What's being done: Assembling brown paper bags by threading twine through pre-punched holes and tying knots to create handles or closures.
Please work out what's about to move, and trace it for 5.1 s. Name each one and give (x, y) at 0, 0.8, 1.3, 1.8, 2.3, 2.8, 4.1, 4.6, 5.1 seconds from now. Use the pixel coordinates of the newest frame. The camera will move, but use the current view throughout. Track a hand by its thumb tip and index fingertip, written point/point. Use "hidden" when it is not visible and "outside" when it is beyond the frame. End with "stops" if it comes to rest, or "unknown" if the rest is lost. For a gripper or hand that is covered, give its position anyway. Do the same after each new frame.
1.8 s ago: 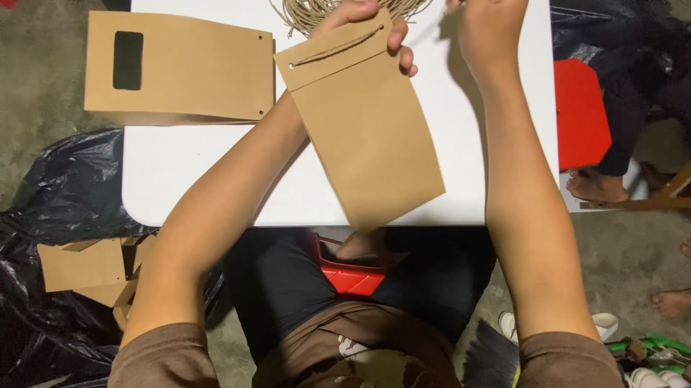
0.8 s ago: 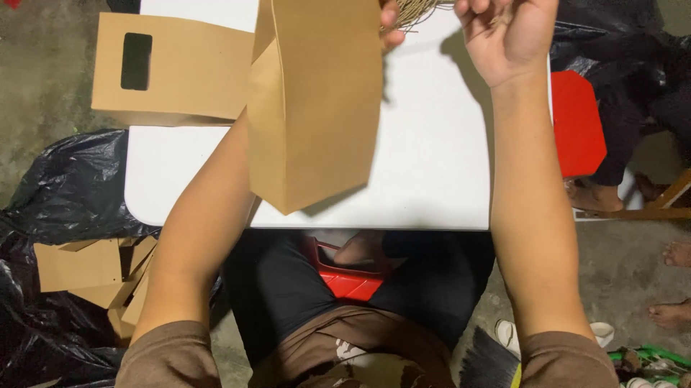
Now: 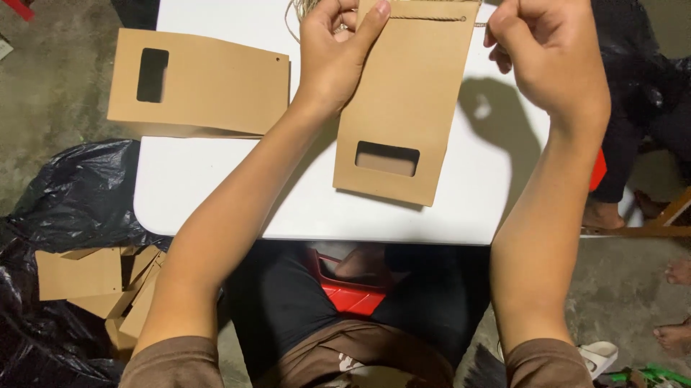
brown paper bag with window: (404, 99) (395, 109) (393, 111) (395, 113) (396, 114) (398, 113) (393, 117) (398, 121) (398, 121)
piece of twine: (434, 18) (407, 37) (403, 52) (399, 49) (398, 50) (397, 56) stops
left hand: (382, 5)/(376, 4) (377, 21)/(375, 25) (373, 33)/(367, 31) (373, 34)/(368, 35) (375, 34)/(370, 35) (373, 36)/(360, 46) (378, 41)/(370, 42) (383, 50)/(374, 54) (383, 46)/(378, 51)
right hand: (502, 17)/(501, 49) (420, 35)/(435, 47) (422, 50)/(416, 52) (421, 46)/(412, 50) (424, 53)/(413, 57) (419, 55)/(411, 61) (418, 46)/(426, 61) (413, 54)/(423, 49) (416, 57)/(406, 52)

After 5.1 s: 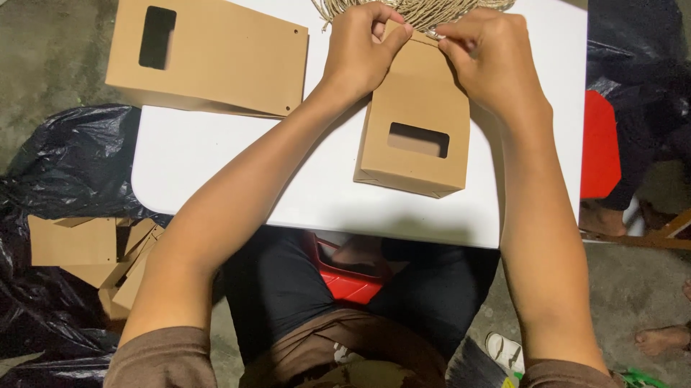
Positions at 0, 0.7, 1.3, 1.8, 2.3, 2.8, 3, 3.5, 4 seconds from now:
brown paper bag with window: (417, 110) (415, 110) (412, 113) (413, 120) (421, 129) (423, 130) (421, 130) (426, 124) (427, 124)
piece of twine: (426, 39) (424, 43) (428, 50) (431, 56) (430, 61) (430, 58) (430, 57) (429, 54) (426, 53)
left hand: (409, 25)/(403, 30) (408, 25)/(403, 31) (408, 26)/(404, 31) (422, 40)/(400, 30) (424, 71)/(426, 61) (404, 58)/(407, 70) (405, 56)/(414, 60) (410, 55)/(426, 57) (411, 54)/(417, 52)
right hand: (444, 40)/(434, 34) (451, 50)/(438, 57) (445, 41)/(454, 61) (441, 48)/(453, 70) (445, 53)/(442, 71) (446, 56)/(462, 79) (444, 56)/(457, 78) (447, 54)/(437, 51) (444, 50)/(441, 48)

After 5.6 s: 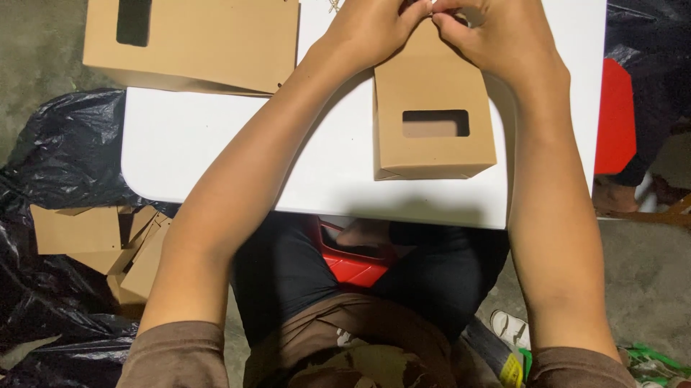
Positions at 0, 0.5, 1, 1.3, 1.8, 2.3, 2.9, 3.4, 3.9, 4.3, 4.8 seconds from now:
brown paper bag with window: (432, 98) (419, 98) (417, 101) (416, 103) (417, 104) (418, 104) (419, 104) (408, 112) (408, 113) (408, 112) (416, 107)
piece of twine: (430, 13) (427, 15) (425, 20) (432, 20) (428, 24) (442, 28) (429, 26) (427, 35) (430, 36) (424, 33) (442, 24)
left hand: (422, 3)/(409, 20) (420, 2)/(410, 11) (408, 14)/(411, 22) (418, 22)/(421, 25) (415, 13)/(409, 27) (419, 32)/(420, 29) (408, 27)/(405, 30) (394, 31)/(413, 18) (405, 33)/(408, 38) (391, 22)/(415, 20) outside/(395, 1)

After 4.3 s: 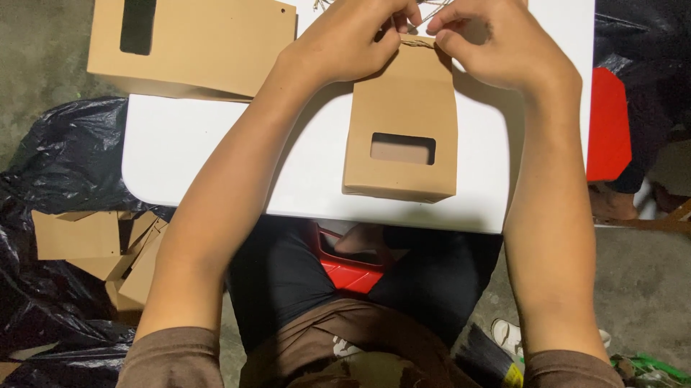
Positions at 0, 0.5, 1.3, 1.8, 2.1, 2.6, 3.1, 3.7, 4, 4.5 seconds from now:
brown paper bag with window: (403, 119) (411, 115) (433, 28) (432, 38) (443, 31) (457, 46) (446, 82) (439, 95) stops
piece of twine: (418, 43) (435, 35) hidden hidden hidden outside outside outside outside outside
left hand: (385, 32)/(409, 31) outside/(388, 13) outside (419, 12)/outside (419, 10)/outside (415, 38)/outside outside outside outside outside
right hand: (446, 35)/(431, 36) (467, 28)/(451, 38) outside unknown

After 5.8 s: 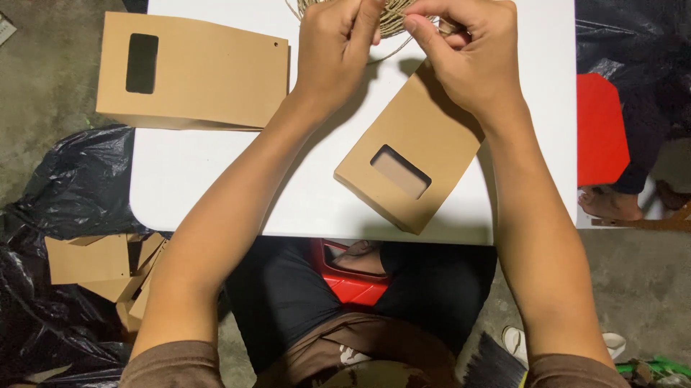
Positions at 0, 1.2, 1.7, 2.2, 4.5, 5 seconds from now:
left hand: outside/(367, 46) (384, 15)/(359, 37) unknown
right hand: (411, 13)/(407, 24) (417, 11)/(419, 44) (413, 13)/(413, 41) (409, 9)/(445, 54) (418, 9)/(468, 56) (432, 5)/(475, 51)

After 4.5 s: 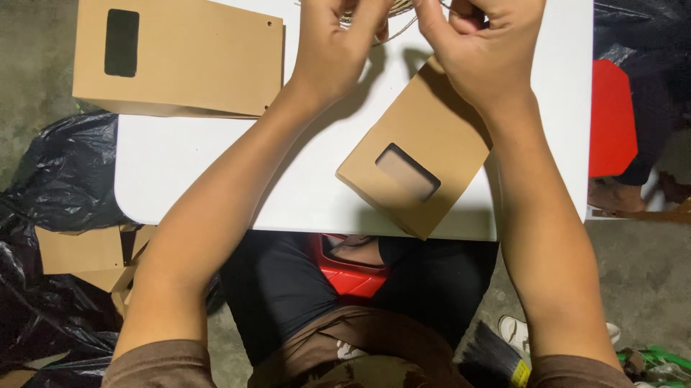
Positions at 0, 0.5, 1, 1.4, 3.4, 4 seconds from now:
piece of twine: (399, 30) (405, 27) (402, 28) (402, 31) (409, 18) (405, 8)
right hand: outside/(481, 40) outside/(490, 34) outside/(471, 40) outside/(474, 41) outside/(444, 22) outside/(413, 7)

